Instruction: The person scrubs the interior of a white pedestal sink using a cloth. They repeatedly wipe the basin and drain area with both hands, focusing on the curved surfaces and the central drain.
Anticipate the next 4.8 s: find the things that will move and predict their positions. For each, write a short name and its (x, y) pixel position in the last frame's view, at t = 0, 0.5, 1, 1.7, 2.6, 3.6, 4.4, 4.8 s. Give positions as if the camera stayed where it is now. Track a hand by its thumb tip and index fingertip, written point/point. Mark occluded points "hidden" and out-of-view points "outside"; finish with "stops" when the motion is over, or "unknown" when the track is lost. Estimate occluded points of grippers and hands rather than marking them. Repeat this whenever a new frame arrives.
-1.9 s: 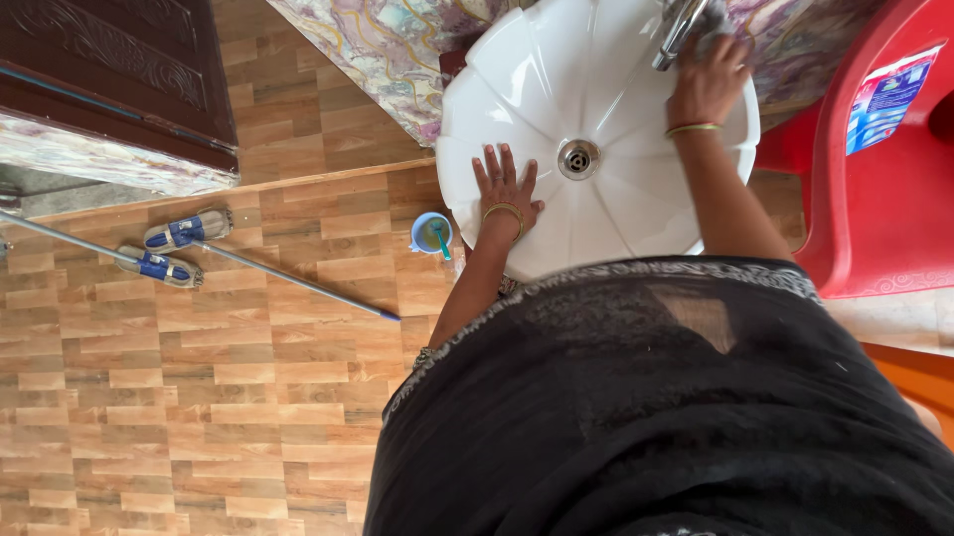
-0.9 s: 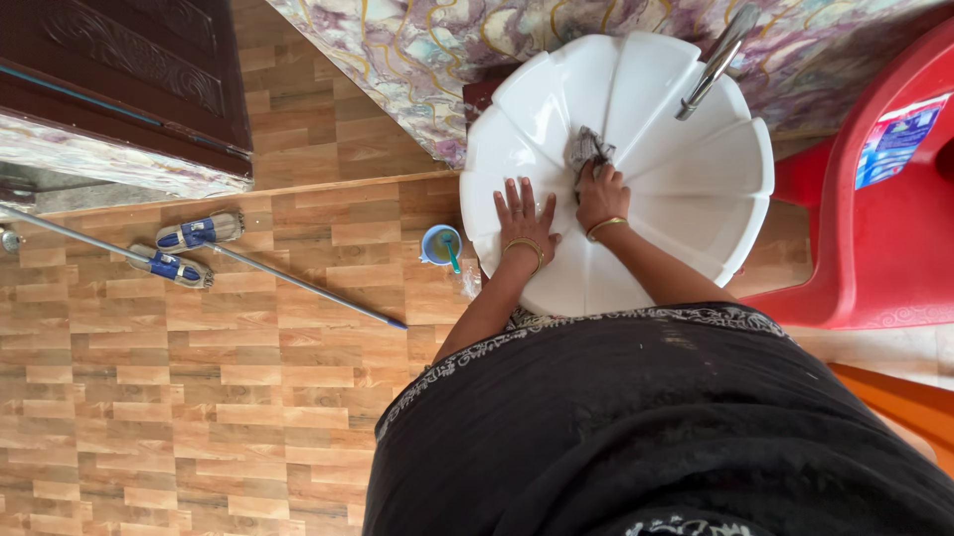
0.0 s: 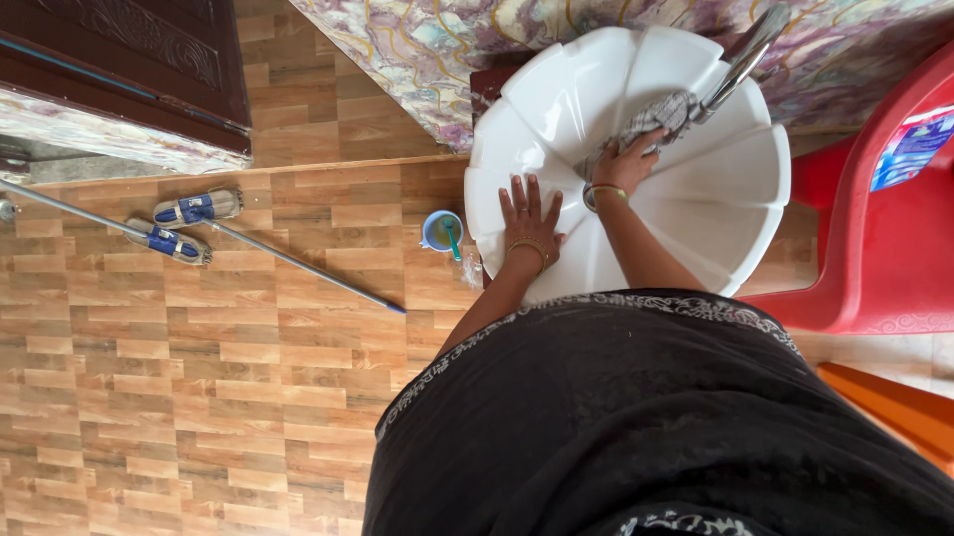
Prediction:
grey cleaning cloth: (657, 116) (588, 49) (610, 86) (600, 170) (565, 187) (542, 282) (604, 272) (623, 306)
left hand: (563, 236)/(559, 193) (562, 237)/(559, 193) (561, 237)/(557, 194) (562, 235)/(557, 193) (563, 269)/(538, 254) (537, 189)/(525, 161) (560, 241)/(542, 187) (555, 235)/(545, 192)
right hand: (613, 143)/(670, 124) (583, 110)/(580, 46) (599, 130)/(623, 70) (598, 206)/(591, 152) (553, 210)/(559, 162) (560, 302)/(518, 271) (616, 285)/(605, 278) (626, 309)/(641, 313)

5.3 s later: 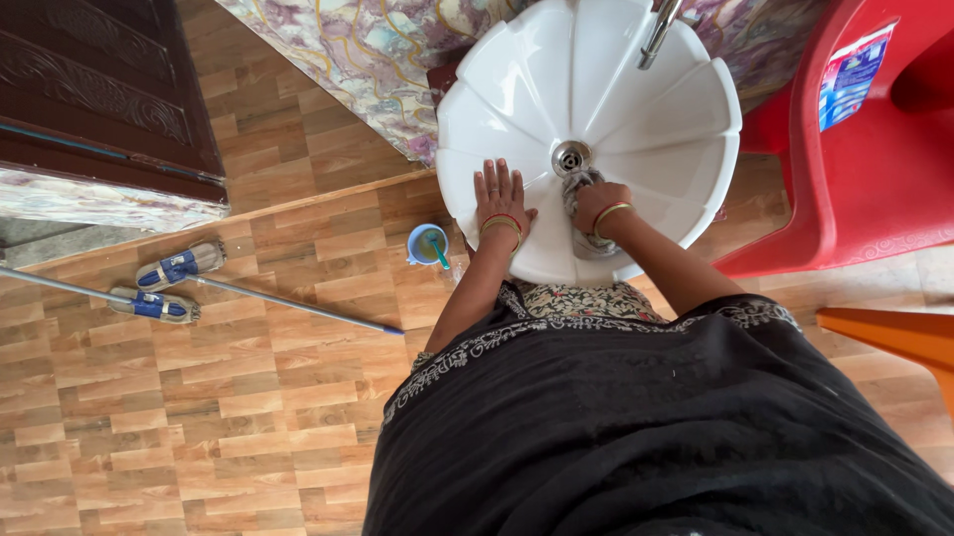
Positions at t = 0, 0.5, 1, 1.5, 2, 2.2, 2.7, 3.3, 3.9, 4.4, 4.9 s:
grey cleaning cloth: (583, 203) (626, 195) (700, 159) (629, 133) (591, 153) (611, 142) (681, 61) (712, 56) (673, 73) (568, 162) (568, 160)
right hand: (580, 215)/(589, 210) (617, 198)/(635, 188) (701, 172)/(714, 168) (635, 146)/(641, 131) (602, 182)/(596, 149) (618, 164)/(619, 143) (646, 105)/(671, 40) (688, 92)/(738, 37) (650, 106)/(692, 46) (580, 194)/(564, 148) (581, 189)/(575, 159)

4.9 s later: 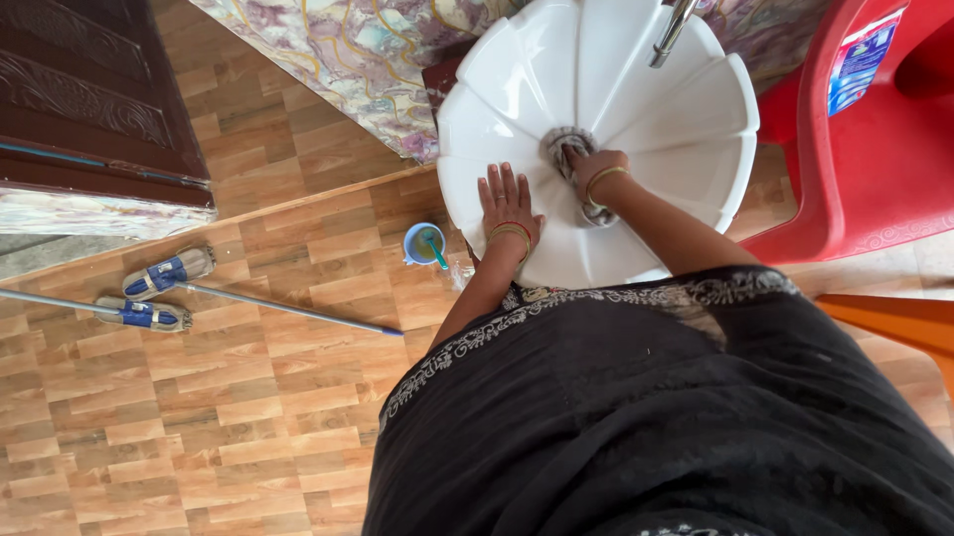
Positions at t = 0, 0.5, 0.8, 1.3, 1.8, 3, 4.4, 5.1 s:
grey cleaning cloth: (569, 159) (582, 190) (573, 153) (566, 115) (566, 95) (560, 125) (462, 117) (500, 226)
left hand: (541, 216)/(521, 173) (543, 219)/(523, 176) (539, 216)/(518, 175) (542, 216)/(521, 173) (543, 212)/(522, 168) (541, 212)/(521, 172) (480, 180)/(445, 154) (420, 205)/(405, 177)
right hand: (584, 189)/(576, 157) (583, 214)/(580, 186) (584, 184)/(567, 138) (574, 152)/(562, 98) (560, 130)/(573, 72) (553, 161)/(568, 98) (487, 152)/(447, 104) (512, 238)/(467, 229)

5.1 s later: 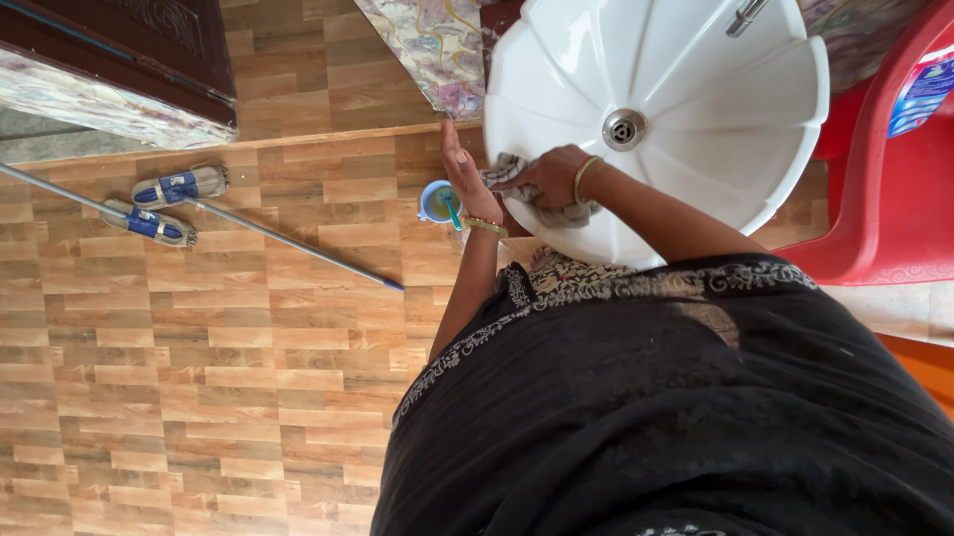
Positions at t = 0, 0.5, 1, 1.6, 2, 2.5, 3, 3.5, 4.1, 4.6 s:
grey cleaning cloth: (531, 191) (576, 226) (615, 212) (598, 162) (680, 235) (674, 191) (642, 145) (784, 75) (721, 80) (633, 121)
left hand: (456, 153)/(443, 122) (540, 135)/(539, 115) (575, 163)/(547, 144) (601, 180)/(565, 138) (601, 202)/(564, 141) stops
right hand: (541, 205)/(496, 189) (575, 237)/(526, 229) (614, 238)/(589, 203) (577, 186)/(588, 148) (671, 249)/(675, 237) (671, 203)/(679, 196) (636, 151)/(641, 151) (774, 73)/(787, 79) (714, 57)/(734, 66) (628, 135)/(621, 116)

